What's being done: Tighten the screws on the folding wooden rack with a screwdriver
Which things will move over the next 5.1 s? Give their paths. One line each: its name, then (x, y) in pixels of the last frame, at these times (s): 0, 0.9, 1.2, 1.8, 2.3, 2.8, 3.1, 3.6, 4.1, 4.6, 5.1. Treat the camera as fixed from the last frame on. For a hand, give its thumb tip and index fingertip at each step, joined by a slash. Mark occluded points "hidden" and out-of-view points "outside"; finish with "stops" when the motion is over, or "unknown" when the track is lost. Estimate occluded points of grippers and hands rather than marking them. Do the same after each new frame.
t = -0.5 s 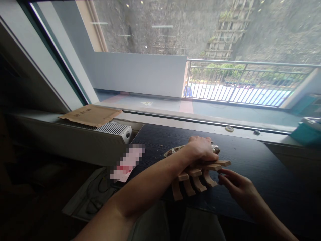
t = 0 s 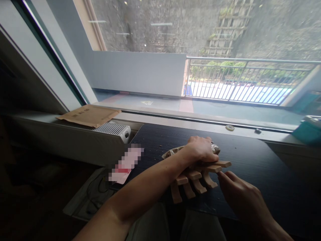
folding wooden rack: (194, 173) (190, 168) (189, 167) (189, 167) (188, 166) (189, 169) (188, 166) (187, 165) (187, 165) (186, 163) (186, 162)
black-handled screwdriver: (221, 175) (222, 173) (220, 170) (220, 167) (219, 166) (223, 170) (219, 168) (221, 167) (219, 162) (216, 162) (219, 160)
left hand: (220, 159)/(209, 146) (214, 152)/(203, 142) (213, 150)/(202, 141) (212, 150)/(202, 142) (212, 149)/(202, 141) (216, 153)/(204, 142) (213, 151)/(203, 141) (212, 150)/(202, 141) (211, 147)/(201, 140) (208, 146)/(199, 140) (208, 147)/(199, 141)
right hand: (224, 180)/(215, 176) (227, 180)/(220, 170) (228, 178)/(218, 168) (229, 177)/(218, 165) (234, 176)/(217, 165) (224, 174)/(218, 165) (230, 176)/(214, 165) (223, 171)/(215, 159) (218, 164)/(212, 160) (227, 169)/(214, 167) (218, 164)/(214, 153)

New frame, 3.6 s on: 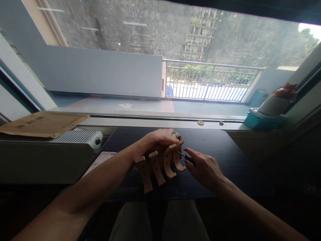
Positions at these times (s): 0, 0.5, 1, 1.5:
right hand: (188, 160)/(183, 151) (184, 156)/(181, 153) (190, 158)/(182, 159) (184, 155)/(181, 146)

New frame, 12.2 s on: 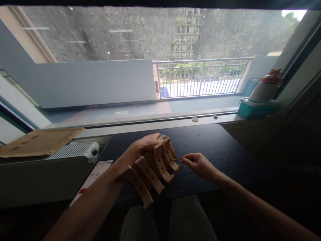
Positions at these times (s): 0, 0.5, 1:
black-handled screwdriver: (183, 161) (175, 158) (179, 157)
right hand: (182, 159)/(180, 164) (183, 161)/(177, 164) (182, 160)/(179, 155)

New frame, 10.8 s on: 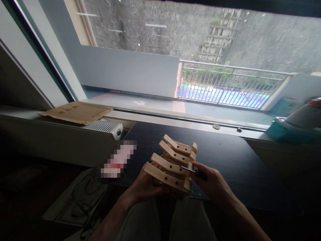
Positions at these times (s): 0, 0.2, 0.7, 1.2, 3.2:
black-handled screwdriver: (194, 171) (201, 182) (194, 190) (194, 171) (169, 163)
right hand: (190, 175)/(189, 165) (192, 184)/(190, 170) (190, 194)/(187, 184) (190, 173)/(188, 165) (170, 161)/(170, 166)

